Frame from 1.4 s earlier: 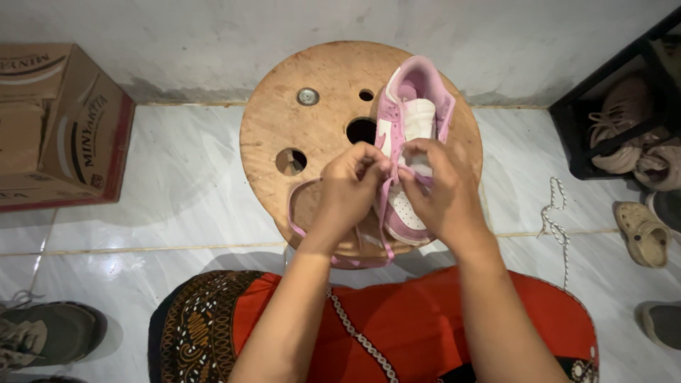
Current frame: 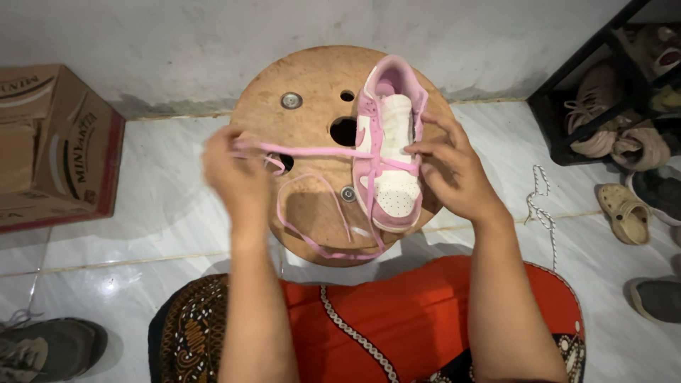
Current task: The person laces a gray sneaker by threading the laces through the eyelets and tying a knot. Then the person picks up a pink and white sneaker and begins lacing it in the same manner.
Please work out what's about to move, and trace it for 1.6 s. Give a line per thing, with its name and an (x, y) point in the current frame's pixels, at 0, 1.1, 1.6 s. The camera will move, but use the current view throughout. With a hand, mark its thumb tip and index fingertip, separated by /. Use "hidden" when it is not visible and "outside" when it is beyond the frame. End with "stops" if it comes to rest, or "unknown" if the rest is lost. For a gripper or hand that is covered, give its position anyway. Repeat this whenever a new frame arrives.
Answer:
left hand: (254, 144)/(244, 136) (314, 197)/(316, 183) (349, 194)/(352, 184)
right hand: (424, 166)/(411, 154) (408, 172)/(409, 156) (442, 151)/(444, 140)

